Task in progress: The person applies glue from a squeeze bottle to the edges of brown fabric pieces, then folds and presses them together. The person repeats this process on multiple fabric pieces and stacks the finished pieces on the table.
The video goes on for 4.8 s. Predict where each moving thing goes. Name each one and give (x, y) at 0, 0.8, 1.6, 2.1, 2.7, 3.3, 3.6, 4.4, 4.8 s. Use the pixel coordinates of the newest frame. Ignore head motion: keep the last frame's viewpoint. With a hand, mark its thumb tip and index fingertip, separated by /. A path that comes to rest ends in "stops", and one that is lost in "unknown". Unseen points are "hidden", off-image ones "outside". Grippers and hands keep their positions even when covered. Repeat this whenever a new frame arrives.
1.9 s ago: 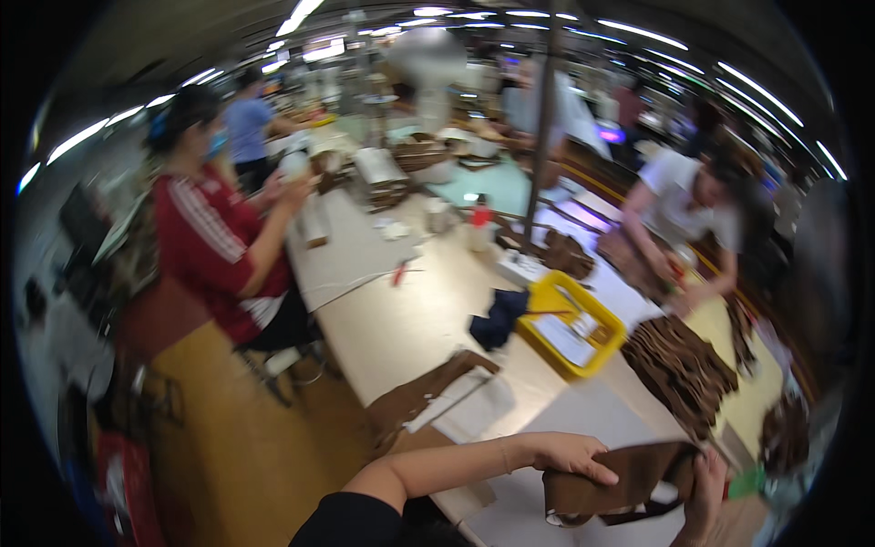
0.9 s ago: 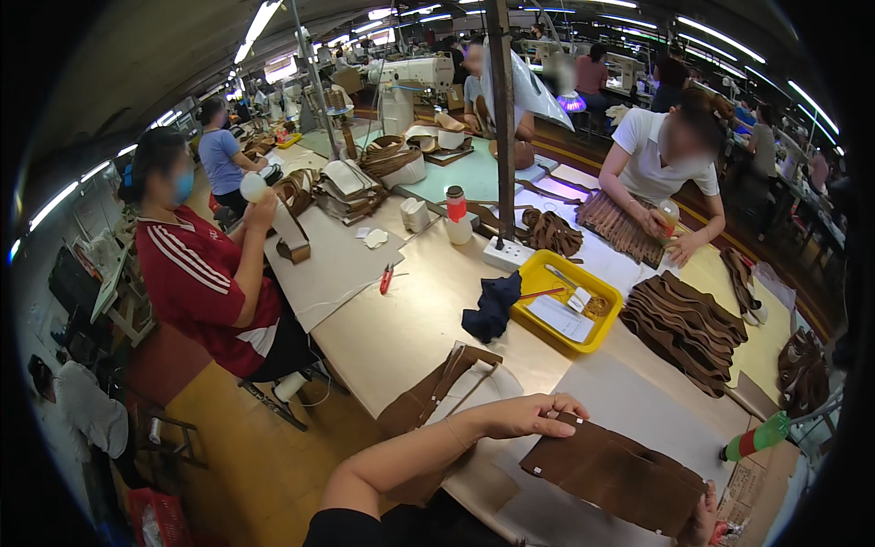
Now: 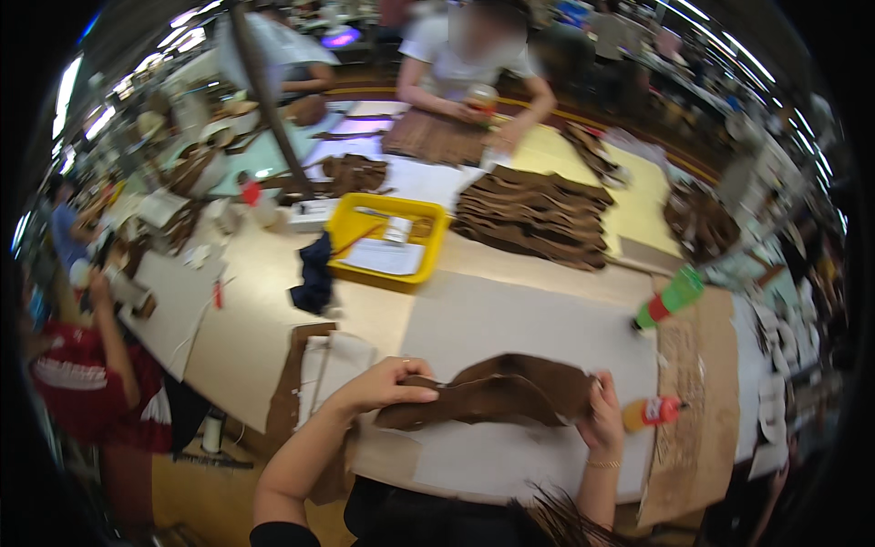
brown fabric loop: (492, 399) (429, 423) (436, 421) (383, 351) (526, 334) (518, 361) (519, 364) (508, 366) (505, 368)
brown fabric loop: (520, 372) (496, 406) (500, 384) (518, 393) (513, 467) (528, 448) stops
glue squeeze bottle with red top: (652, 412) (652, 412) (652, 412) (652, 412) (652, 412) (655, 401) (693, 347) (657, 281) (656, 283)
left hand: (429, 400)/(428, 390) (371, 345)/(367, 348) (399, 386)/(404, 370) (329, 356)/(334, 301) (512, 348)/(483, 266) (530, 400)/(524, 336) (526, 410)/(525, 351) (521, 421)/(523, 361) (519, 428)/(520, 356)
right hand: (590, 381)/(588, 374) (557, 390)/(560, 383) (554, 379)/(559, 368) (595, 394)/(591, 377) (502, 450)/(498, 431) (666, 407)/(648, 383) (672, 384)/(658, 329) (644, 329)/(627, 264) (639, 335)/(617, 269)

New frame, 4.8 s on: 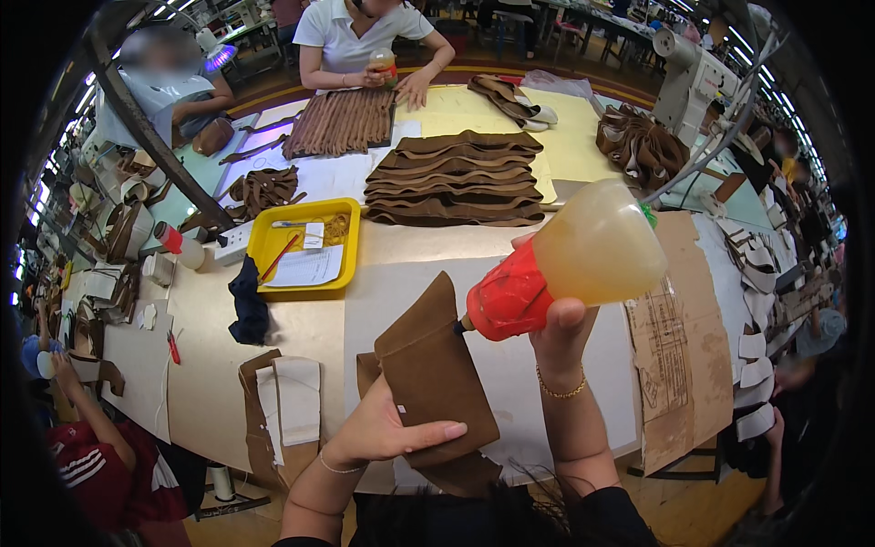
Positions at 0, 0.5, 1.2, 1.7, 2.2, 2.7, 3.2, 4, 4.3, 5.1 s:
brown fabric loop: (435, 369) (428, 369) (421, 371) (411, 369) (406, 377) (401, 366) (409, 374) (416, 379) (410, 373) (412, 355)
glue squeeze bottle with red top: (563, 267) (561, 281) (580, 318) (559, 244) (523, 233) (539, 303) (577, 291) (523, 243) (525, 259) (529, 264)
left hand: (463, 433)/(451, 351) (458, 427)/(447, 352) (437, 396)/(426, 350) (443, 419)/(434, 366) (437, 430)/(436, 370) (432, 424)/(429, 367) (396, 366)/(398, 333) (445, 427)/(441, 358) (440, 423)/(439, 357) (451, 417)/(448, 349)
right hand: (571, 319)/(541, 230) (569, 329)/(533, 251) (640, 325)/(539, 308) (588, 276)/(529, 207) (515, 277)/(484, 207) (563, 357)/(497, 273) (644, 295)/(526, 292) (518, 281)/(488, 227) (530, 326)/(487, 228) (541, 326)/(491, 230)

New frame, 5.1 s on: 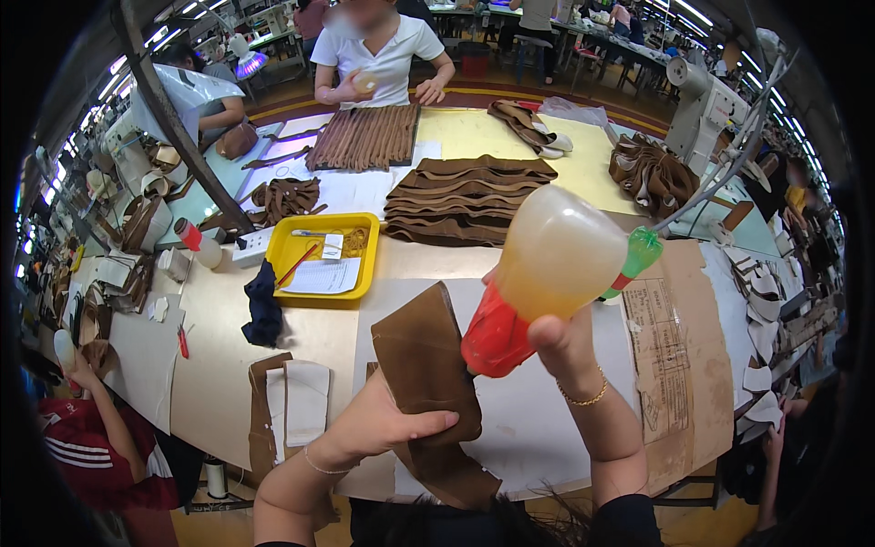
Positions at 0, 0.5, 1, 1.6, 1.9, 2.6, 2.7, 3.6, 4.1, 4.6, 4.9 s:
brown fabric loop: (425, 362) (423, 356) (423, 354) (418, 370) (419, 341) (425, 366) (422, 367) (426, 361) (433, 367) (442, 360) (444, 358)
glue squeeze bottle with red top: (540, 280) (553, 322) (575, 325) (582, 319) (615, 287) (547, 279) (563, 272) (552, 278) (602, 254) (607, 260) (602, 263)
left hand: (459, 423)/(459, 359) (456, 401)/(455, 351) (453, 395)/(449, 345) (426, 372)/(428, 329) (438, 390)/(433, 332) (458, 417)/(443, 342) (455, 416)/(439, 341) (445, 390)/(434, 333) (435, 366)/(448, 343) (458, 390)/(466, 347) (465, 398)/(468, 348)
right hand: (549, 334)/(506, 249) (496, 405)/(494, 299) (539, 393)/(521, 292) (629, 334)/(538, 305) (676, 299)/(574, 273) (511, 349)/(509, 250) (544, 339)/(522, 240) (587, 301)/(523, 262) (651, 248)/(571, 242) (658, 247)/(581, 249) (651, 250)/(575, 249)

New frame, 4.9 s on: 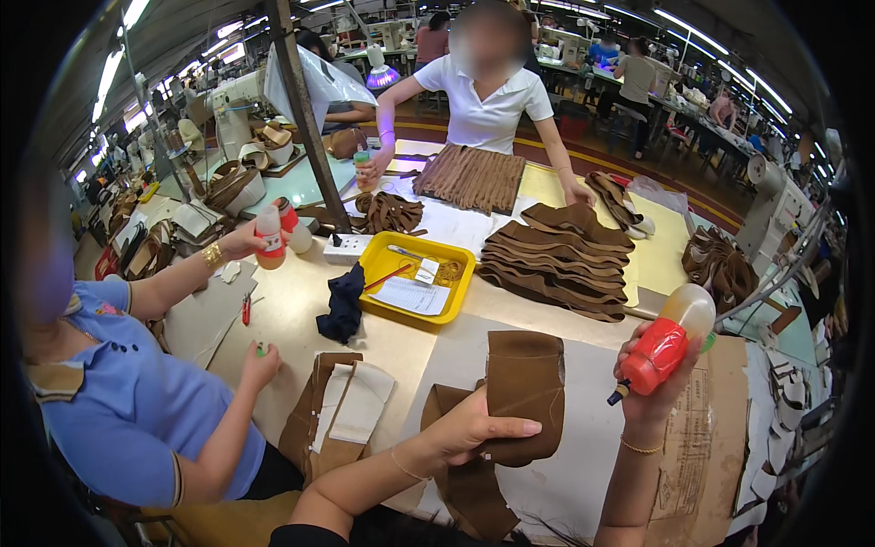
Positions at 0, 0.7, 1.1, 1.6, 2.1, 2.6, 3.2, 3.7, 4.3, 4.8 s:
brown fabric loop: (525, 392) (520, 396) (517, 396) (512, 391) (510, 388) (512, 398) (518, 409) (517, 403) (519, 404) (516, 397)
glue squeeze bottle with red top: (667, 341) (660, 332) (636, 343) (634, 355) (635, 367) (683, 336) (651, 331) (651, 350) (664, 330) (643, 366)
left hand: (536, 428)/(544, 389) (538, 441)/(542, 390) (537, 438)/(538, 389) (534, 435)/(537, 392) (528, 432)/(534, 392) (533, 451)/(536, 389) (533, 468)/(544, 383) (532, 462)/(542, 390) (537, 459)/(543, 391) (536, 453)/(541, 387)
right hand: (707, 336)/(649, 325) (654, 369)/(646, 299) (637, 384)/(611, 318) (643, 391)/(612, 328) (647, 403)/(607, 346) (720, 359)/(652, 308) (650, 363)/(626, 297) (656, 393)/(621, 321) (672, 364)/(638, 298) (649, 409)/(611, 340)

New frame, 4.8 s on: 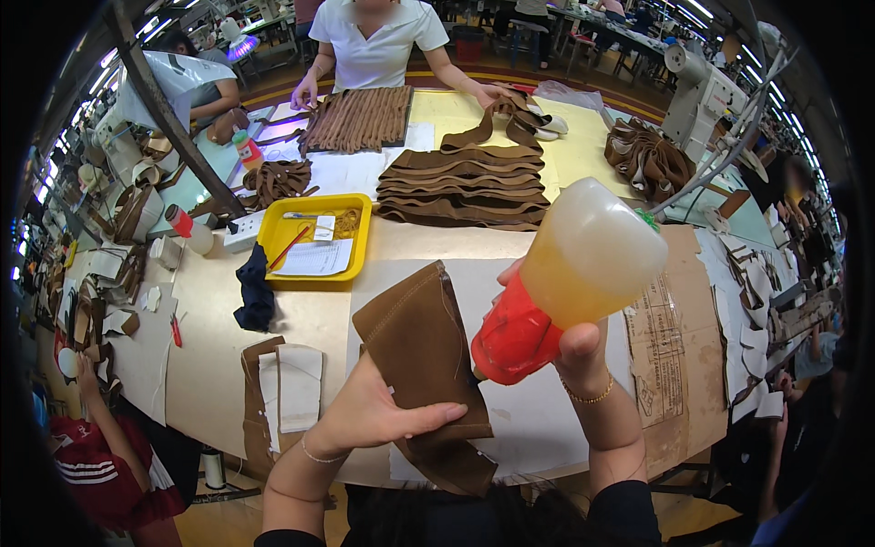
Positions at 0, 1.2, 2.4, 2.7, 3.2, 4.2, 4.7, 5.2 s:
brown fabric loop: (421, 350) (333, 305) (416, 324) (469, 292) (472, 290) (459, 287) stops
brown fabric loop: (448, 462) (448, 462) (448, 462) (448, 462) (448, 462) (463, 431) (498, 442) (510, 441)
glue squeeze bottle with red top: (566, 283) (607, 360) (613, 356) (613, 356) (613, 356) (613, 356) (604, 346) (604, 351)
left hand: (463, 410)/(449, 330) (241, 263)/(294, 239) (293, 311)/(297, 304) (383, 286)/(387, 266) (385, 279)/(392, 255) (365, 358)/(363, 357) (381, 360)/(391, 344) (397, 371)/(402, 361)
right hand: (583, 345)/(522, 256) (628, 353)/(609, 343) (546, 311)/(553, 304) (575, 303)/(573, 286) (563, 299)/(563, 277) (637, 374)/(600, 343) (624, 353)/(602, 345) (623, 356)/(599, 350)

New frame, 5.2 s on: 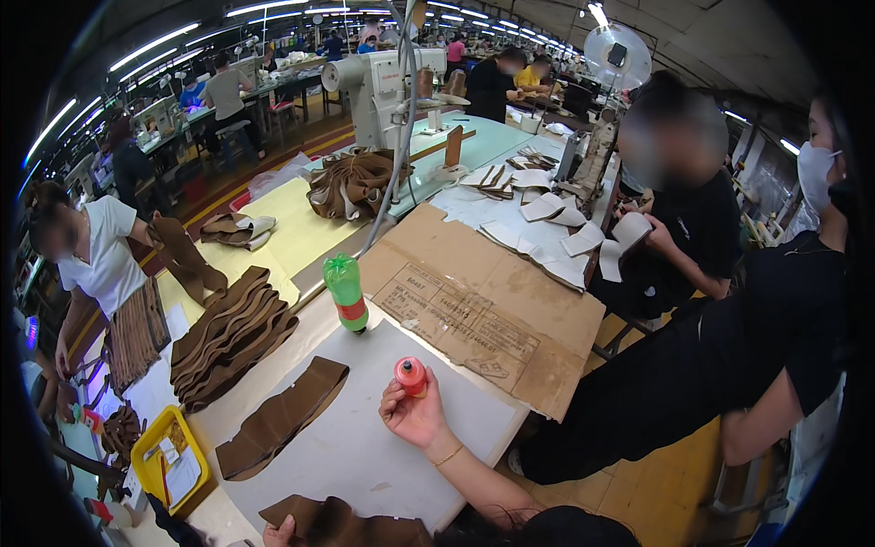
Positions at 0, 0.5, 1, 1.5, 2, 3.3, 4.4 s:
brown fabric loop: (342, 526) (340, 525) (340, 528) (338, 520) (322, 524) (319, 522) (328, 516)
glue squeeze bottle with red top: (410, 376) (403, 387) (393, 389) (356, 397) (281, 419) (405, 390) (384, 385)
left hand: (288, 517)/(288, 507) (291, 515)/(284, 495) (297, 516)/(286, 489) (327, 521)/(302, 497) (315, 531)/(303, 500) (330, 544)/(311, 504) (346, 538)/(319, 495)
right hand: (430, 366)/(402, 382) (413, 386)/(381, 389) (404, 393)/(376, 387) (378, 410)/(341, 388) (292, 377)/(270, 440) (416, 378)/(395, 399) (354, 465)/(331, 465)

